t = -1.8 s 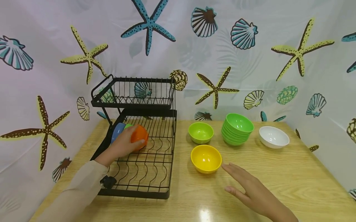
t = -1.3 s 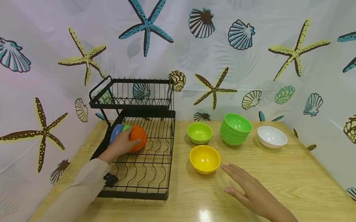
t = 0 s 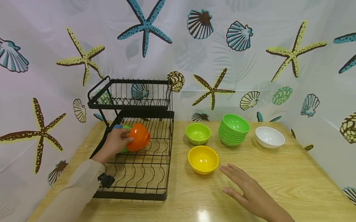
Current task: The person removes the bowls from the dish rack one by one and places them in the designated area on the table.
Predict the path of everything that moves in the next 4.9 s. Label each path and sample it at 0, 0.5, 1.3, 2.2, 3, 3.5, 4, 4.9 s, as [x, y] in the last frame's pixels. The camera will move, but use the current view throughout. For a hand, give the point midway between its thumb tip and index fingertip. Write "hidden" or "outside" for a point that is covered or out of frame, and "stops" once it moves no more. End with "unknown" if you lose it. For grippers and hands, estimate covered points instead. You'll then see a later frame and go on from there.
orange bowl: [139, 138] [142, 138] [156, 154] [189, 183] [194, 181] [208, 168] [240, 155] [242, 160]
left hand: [136, 133] [139, 134] [153, 152] [179, 185] [186, 188] [182, 173] unknown
right hand: [220, 174] [220, 171] [215, 170] [206, 183] [208, 189] [219, 178] [245, 167] [245, 171]

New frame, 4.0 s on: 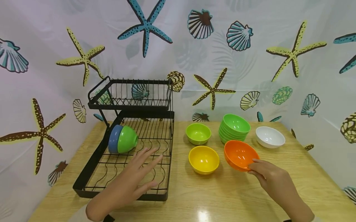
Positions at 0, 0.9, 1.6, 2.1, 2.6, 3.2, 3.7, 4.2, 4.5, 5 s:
right hand: [246, 167] [246, 172] [243, 172] [240, 169] [236, 171] [234, 173] [233, 174] [233, 175] [233, 175] [233, 172]

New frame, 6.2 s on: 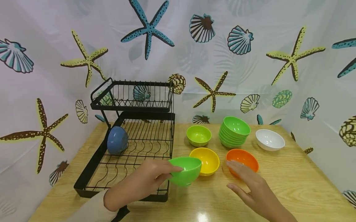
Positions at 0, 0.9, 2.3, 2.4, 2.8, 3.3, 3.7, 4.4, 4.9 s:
green bowl: [185, 171] [206, 179] [237, 138] [239, 134] [245, 123] [240, 123] stops
left hand: [178, 172] [195, 186] [179, 174] [178, 175] [174, 175] [174, 175] [172, 175] [172, 170] [157, 143]
right hand: [225, 171] [221, 187] [244, 150] [245, 145] [248, 132] [242, 130] [239, 132] [239, 132] [240, 137]

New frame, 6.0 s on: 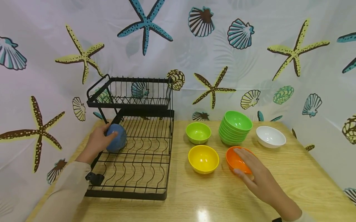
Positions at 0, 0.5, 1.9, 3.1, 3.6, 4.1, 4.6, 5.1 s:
blue bowl: [116, 138] [116, 138] [118, 133] [183, 174] [196, 179] [199, 182] [201, 183] [230, 164]
left hand: [118, 126] [116, 131] [119, 128] [176, 174] [188, 186] [192, 191] [194, 192] [187, 179]
right hand: [232, 157] [231, 160] [231, 161] [219, 168] [212, 183] [213, 192] [215, 193] [241, 178]

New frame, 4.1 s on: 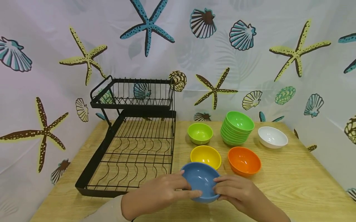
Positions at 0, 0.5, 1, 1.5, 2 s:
blue bowl: [201, 182] [203, 183] [232, 164] [281, 155] [285, 160]
left hand: [194, 192] [196, 192] [189, 180] [175, 166] unknown
right hand: [215, 192] [217, 194] [243, 179] [280, 169] [283, 171]

